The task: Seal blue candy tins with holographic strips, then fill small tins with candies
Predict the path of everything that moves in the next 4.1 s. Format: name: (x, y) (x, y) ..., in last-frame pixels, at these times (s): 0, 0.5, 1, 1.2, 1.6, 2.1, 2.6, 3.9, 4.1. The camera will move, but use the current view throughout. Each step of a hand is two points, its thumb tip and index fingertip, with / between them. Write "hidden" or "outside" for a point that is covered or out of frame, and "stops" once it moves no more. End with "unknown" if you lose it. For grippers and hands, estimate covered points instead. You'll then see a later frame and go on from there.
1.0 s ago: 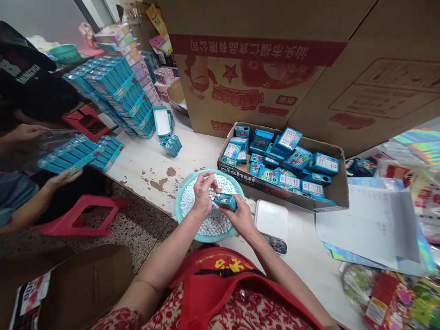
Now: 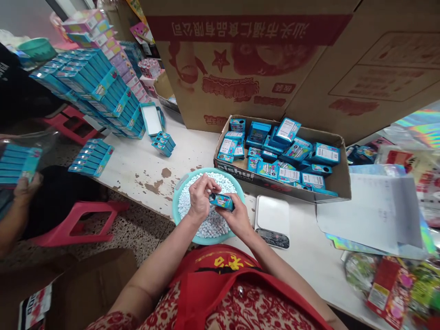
small blue candy tin: (221, 202) (243, 213) (241, 212) (231, 212) (223, 209) (222, 207) (225, 204) (240, 207) (227, 208)
left hand: (208, 174)/(211, 190) (224, 194)/(222, 187) (218, 192)/(215, 195) (212, 183)/(211, 188) (209, 182)/(211, 187) (214, 178)/(215, 183) (217, 178)/(216, 182) (215, 185)/(214, 192) (213, 179)/(215, 187)
right hand: (217, 206)/(220, 196) (238, 219)/(243, 209) (237, 215)/(243, 208) (227, 215)/(232, 207) (219, 210)/(222, 203) (217, 208)/(222, 200) (220, 206)/(225, 198) (235, 212)/(240, 203) (226, 211)/(225, 203)

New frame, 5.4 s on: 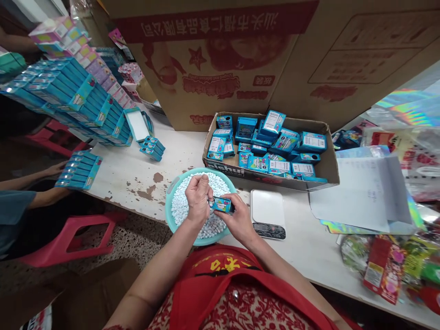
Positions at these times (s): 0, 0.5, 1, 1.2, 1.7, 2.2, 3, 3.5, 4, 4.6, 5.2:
small blue candy tin: (220, 204) (241, 202) (272, 203) stops
small blue candy tin: (258, 163) (258, 163) (258, 163) (258, 163) (260, 150) (219, 220) (232, 212) (213, 204) (213, 203) (212, 199) (218, 193)
left hand: (208, 173)/(206, 183) (203, 174)/(202, 182) (250, 157)/(249, 155) (260, 165)/(265, 152) (260, 156)/(258, 145) (222, 206)/(220, 202) (212, 190)/(209, 193) (196, 179)/(196, 184) (193, 175)/(197, 182) (194, 176)/(198, 185) (206, 176)/(206, 185)
right hand: (217, 207)/(220, 198) (240, 206)/(246, 198) (275, 203)/(285, 195) (295, 212)/(303, 206) (295, 209)/(296, 202) (228, 229)/(231, 208) (230, 211)/(235, 200) (206, 208)/(208, 196) (206, 206)/(208, 196) (207, 203)/(207, 194) (213, 197)/(215, 188)

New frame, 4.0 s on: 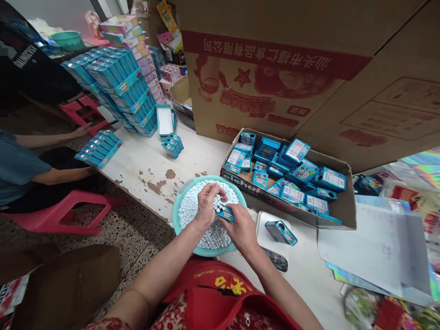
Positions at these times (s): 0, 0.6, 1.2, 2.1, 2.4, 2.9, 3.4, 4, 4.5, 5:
small blue candy tin: (225, 214) (226, 211) (235, 206) (246, 214) (251, 215) (230, 212) (226, 213) (229, 212) (229, 212) (323, 268)
left hand: (220, 184)/(220, 191) (221, 185)/(221, 194) (233, 188)/(230, 197) (226, 191)/(225, 190) (226, 206)/(223, 204) (220, 185)/(219, 190) (216, 180)/(217, 190) (225, 181)/(224, 190) (242, 190)/(237, 194) (234, 206)/(230, 200)
right hand: (221, 217)/(224, 207) (223, 214)/(225, 205) (230, 210)/(234, 201) (242, 218)/(248, 210) (246, 217)/(252, 210) (229, 214)/(231, 207) (223, 213)/(225, 205) (224, 214)/(228, 205) (223, 213)/(227, 205) (321, 267)/(332, 267)

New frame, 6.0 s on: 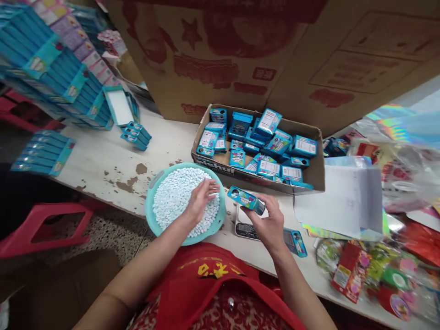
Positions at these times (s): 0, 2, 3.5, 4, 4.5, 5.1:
small blue candy tin: (246, 200) (260, 210) stops
small blue candy tin: (208, 142) (210, 141) (211, 214) (202, 205) (205, 202) (202, 199)
left hand: (208, 179)/(216, 182) (211, 147)/(210, 148) (189, 186)/(189, 192) (175, 183)/(178, 191) (180, 175)/(184, 187) (179, 174)/(184, 181)
right hand: (244, 205)/(249, 196) (285, 229)/(295, 223) (203, 221)/(209, 211) (187, 213)/(191, 203) (189, 210)/(193, 199) (187, 207)/(192, 194)

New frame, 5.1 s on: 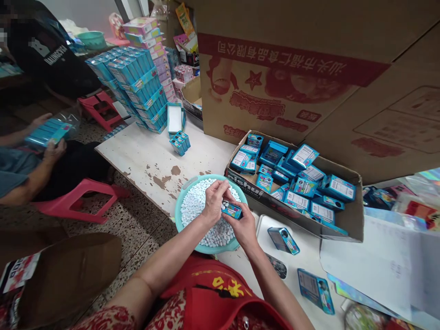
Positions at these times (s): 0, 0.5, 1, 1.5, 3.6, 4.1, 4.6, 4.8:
small blue candy tin: (231, 210) (243, 217) (244, 217) (227, 211) (237, 212) (296, 262) (331, 303) (330, 298)
left hand: (229, 181)/(229, 188) (219, 189)/(218, 189) (222, 197)/(220, 198) (221, 185)/(220, 189) (218, 187)/(216, 192) (273, 217)/(268, 218) (298, 235)/(295, 230) (284, 212)/(278, 212)
right hand: (224, 212)/(229, 202) (237, 220)/(243, 210) (237, 218)/(243, 210) (220, 212)/(224, 203) (229, 215)/(235, 206) (289, 261)/(295, 255) (329, 297)/(334, 297) (326, 292)/(332, 292)

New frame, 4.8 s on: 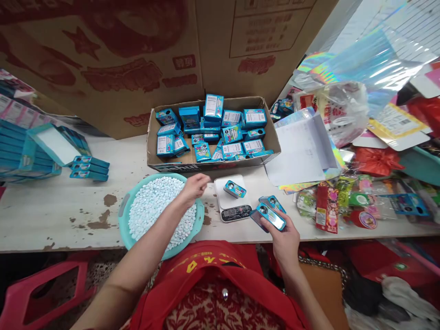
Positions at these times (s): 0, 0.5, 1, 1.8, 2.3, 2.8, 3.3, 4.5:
small blue candy tin: (234, 189) (234, 189) (234, 189) (234, 189) (234, 189) (234, 189) (234, 189) (107, 188)
small blue candy tin: (269, 217) (264, 217) (260, 218) (197, 213) (185, 217) (186, 216) (193, 210) (232, 190)
left hand: (210, 178)/(208, 180) (185, 198)/(185, 198) (225, 191)/(229, 189) (179, 206)/(187, 209) (164, 198)/(179, 210) (167, 204)/(178, 210) (161, 209)/(170, 210) (102, 192)/(103, 196)
right hand: (263, 217)/(271, 210) (257, 217)/(266, 210) (255, 218)/(262, 211) (196, 221)/(199, 210) (180, 227)/(185, 214) (182, 224)/(186, 213) (188, 219)/(192, 206) (248, 199)/(250, 193)

